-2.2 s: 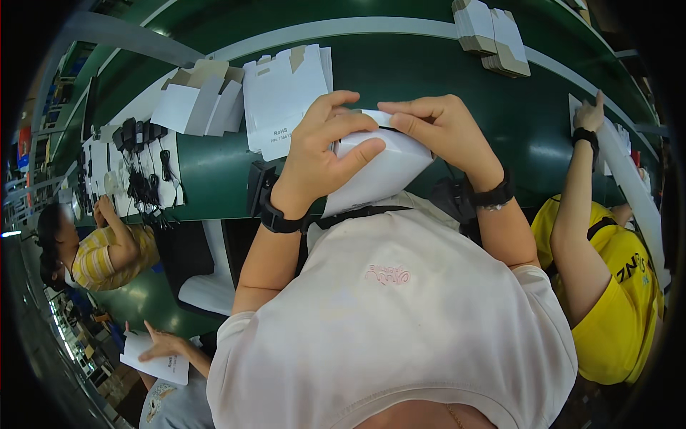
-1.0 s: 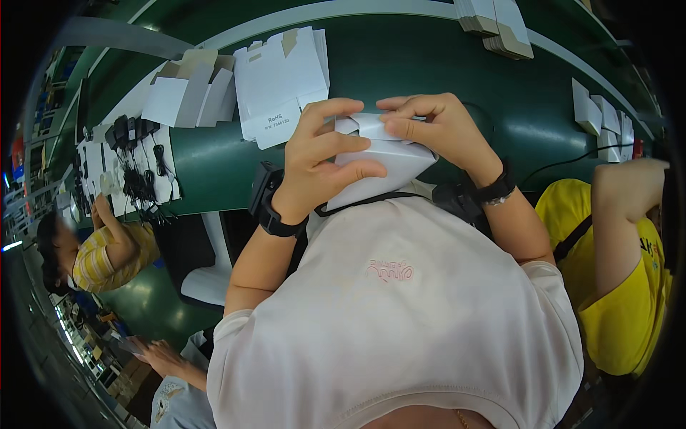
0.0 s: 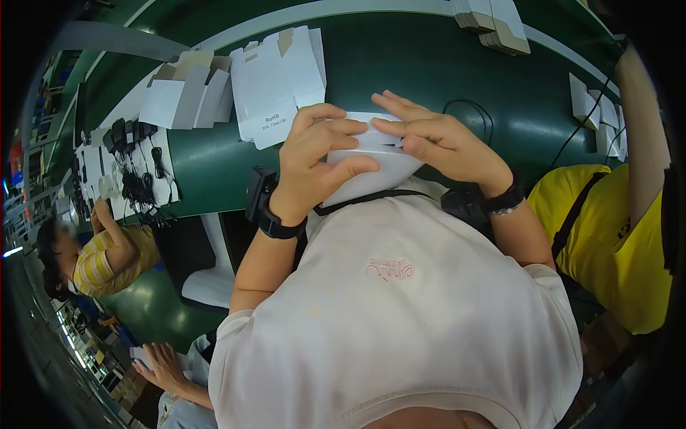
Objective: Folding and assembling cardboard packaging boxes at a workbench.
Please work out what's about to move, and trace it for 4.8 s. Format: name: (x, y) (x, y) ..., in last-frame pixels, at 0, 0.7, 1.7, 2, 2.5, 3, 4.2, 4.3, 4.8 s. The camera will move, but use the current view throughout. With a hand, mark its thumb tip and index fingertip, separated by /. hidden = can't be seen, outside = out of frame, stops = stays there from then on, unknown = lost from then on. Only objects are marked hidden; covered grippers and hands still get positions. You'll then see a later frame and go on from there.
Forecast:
white cardboard box: (375, 156) (372, 151) (379, 154) (371, 143) (361, 111) (376, 69) (423, 129) (426, 129) (419, 120)
left hand: (376, 168)/(351, 147) (372, 170)/(347, 150) (381, 185)/(357, 163) (370, 164)/(335, 109) (362, 134)/(324, 54) (310, 96)/(293, 58) (398, 142)/(341, 67) (401, 142)/(339, 68) (398, 134)/(357, 84)
right hand: (401, 145)/(378, 129) (402, 143)/(383, 112) (398, 142)/(386, 123) (378, 123)/(356, 95) (384, 91)/(360, 56) (437, 95)/(422, 77) (425, 89)/(387, 91) (424, 90)/(388, 94) (456, 85)/(403, 88)

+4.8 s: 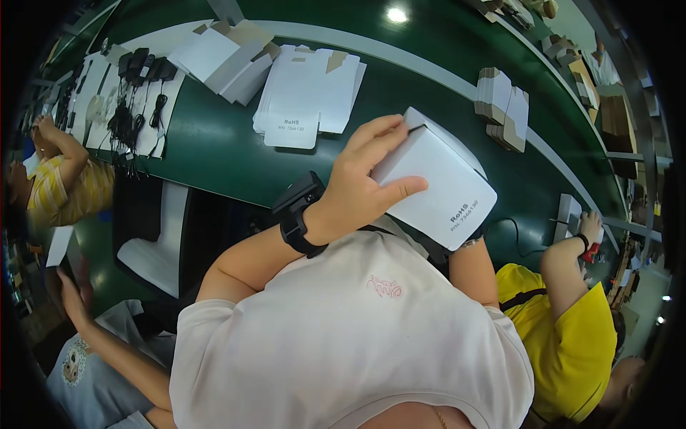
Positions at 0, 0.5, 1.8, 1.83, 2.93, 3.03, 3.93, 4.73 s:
white cardboard box: (434, 180) (434, 183) (436, 180) (436, 180) (428, 172) (431, 167) (402, 131) (395, 138)
left hand: (421, 185)/(406, 132) (420, 187)/(408, 136) (406, 171)/(413, 146) (405, 167)/(411, 146) (395, 161)/(392, 114) (395, 163)/(391, 114) (380, 120)/(373, 85) (397, 149)/(382, 97)
right hand: (469, 163)/(427, 150) (468, 172)/(431, 156) (455, 174)/(436, 158) (456, 174)/(436, 158) (464, 158)/(438, 142) (464, 156)/(440, 142) (439, 126)/(411, 121) (429, 130)/(403, 127)

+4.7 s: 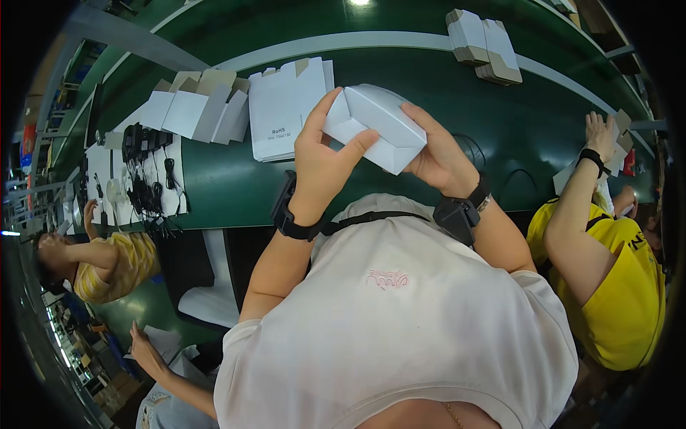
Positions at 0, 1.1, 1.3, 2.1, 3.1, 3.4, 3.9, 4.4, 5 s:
white cardboard box: (375, 127) (389, 97) (394, 90) (374, 85) (431, 62) stops
white cardboard box: (285, 109) (285, 109) (285, 109) (285, 109) (285, 109) (285, 109) (290, 106) (309, 104) (352, 104)
left hand: (379, 139)/(342, 91) (327, 120)/(322, 96) (360, 143)/(331, 99) (374, 140)/(334, 105) (327, 120)/(302, 102) (270, 125)/(241, 121) (271, 121)/(251, 121) (290, 122)/(289, 120) (326, 130)/(321, 133)
right hand: (409, 103)/(383, 110) (412, 100)/(405, 88) (403, 127)/(418, 68) (408, 116)/(400, 79) (444, 74)/(450, 74) (450, 94)/(458, 91) (416, 128)/(417, 122) (399, 104)/(404, 79) (395, 94)/(394, 67)

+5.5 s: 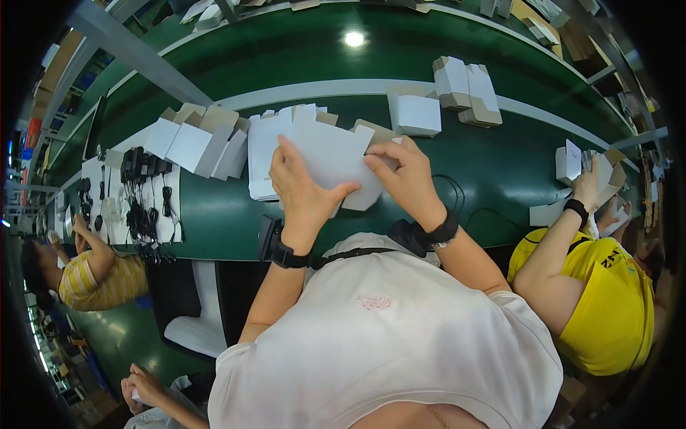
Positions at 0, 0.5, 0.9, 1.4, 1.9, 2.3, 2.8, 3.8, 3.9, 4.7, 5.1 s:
white cardboard box: (334, 161) (358, 165) (358, 159) (356, 154) (359, 165) (366, 155) (374, 187) (374, 205) (373, 207) (370, 160) (359, 156)
left hand: (356, 184)/(283, 138) (383, 192)/(330, 134) (338, 173)/(335, 151) (335, 175)/(335, 157) (367, 197)/(336, 137) (387, 234)/(340, 132) (374, 247)/(337, 128) (384, 231)/(361, 137) (383, 231)/(358, 136) (346, 175)/(338, 144) (332, 155)/(331, 158)
right hand: (371, 160)/(374, 152) (363, 163)/(366, 123) (389, 144)/(390, 114) (375, 158)/(377, 127) (371, 156)/(381, 147) (368, 170)/(375, 149) (376, 190)/(373, 161) (405, 179)/(389, 179) (401, 181)/(388, 178) (387, 153)/(396, 130) (392, 150)/(386, 145)

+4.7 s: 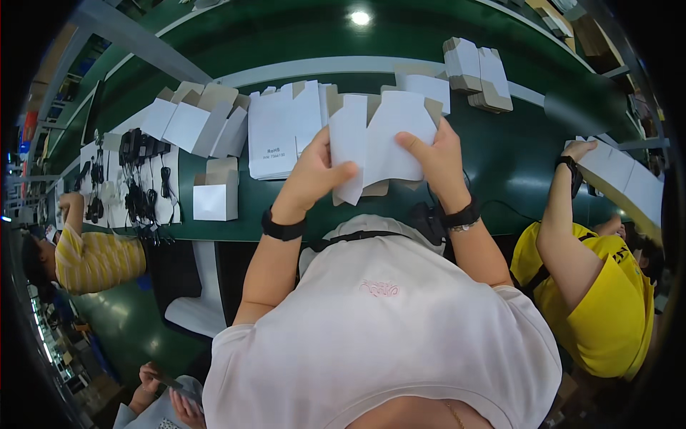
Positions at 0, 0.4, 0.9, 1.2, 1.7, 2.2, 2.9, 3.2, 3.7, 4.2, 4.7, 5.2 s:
white cardboard box: (381, 139) (369, 134) (366, 138) (369, 132) (369, 148) (371, 160) (373, 180) (378, 177) (378, 174) (373, 179) (368, 173) (368, 180)
left hand: (356, 155)/(348, 120) (341, 132)/(339, 135) (339, 140)/(317, 128) (371, 158)/(316, 112) (360, 155)/(331, 114) (361, 162)/(339, 126) (374, 199)/(347, 149) (376, 205)/(346, 146) (369, 184)/(343, 141) (359, 178)/(336, 148) (349, 160)/(341, 141) (347, 160)/(337, 145)
right hand: (401, 134)/(410, 109) (406, 130)/(399, 124) (412, 133)/(400, 132) (406, 137)/(410, 102) (403, 128)/(395, 115) (406, 132)/(389, 122) (389, 179)/(380, 140) (394, 188)/(392, 161) (412, 166)/(418, 131) (408, 165)/(405, 140) (393, 151)/(394, 130) (391, 154)/(393, 138)

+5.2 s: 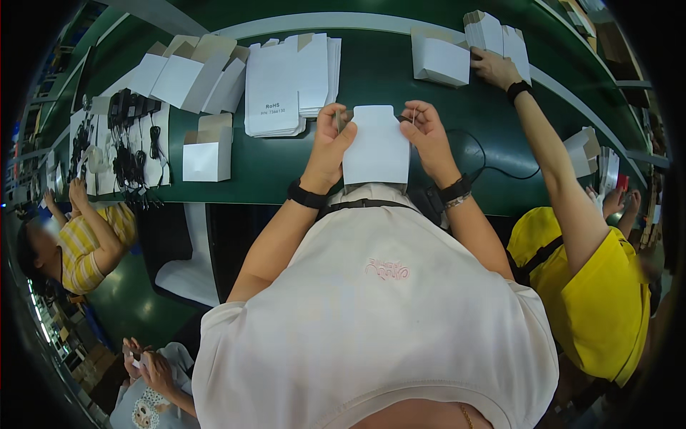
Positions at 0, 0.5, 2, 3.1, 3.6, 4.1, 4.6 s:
white cardboard box: (376, 146) (382, 123) (393, 135) (403, 145) (395, 146) (392, 151) (380, 139)
left hand: (355, 123)/(344, 106) (370, 89)/(351, 75) (382, 139)/(368, 101) (382, 192)/(385, 102) (378, 175)/(367, 90) (378, 163)/(370, 91) (361, 124)/(352, 89)
right hand: (403, 121)/(406, 104) (413, 94)/(414, 74) (431, 127)/(434, 127) (425, 120)/(437, 110) (424, 144)/(387, 100) (421, 156)/(387, 121) (423, 135)/(410, 91)

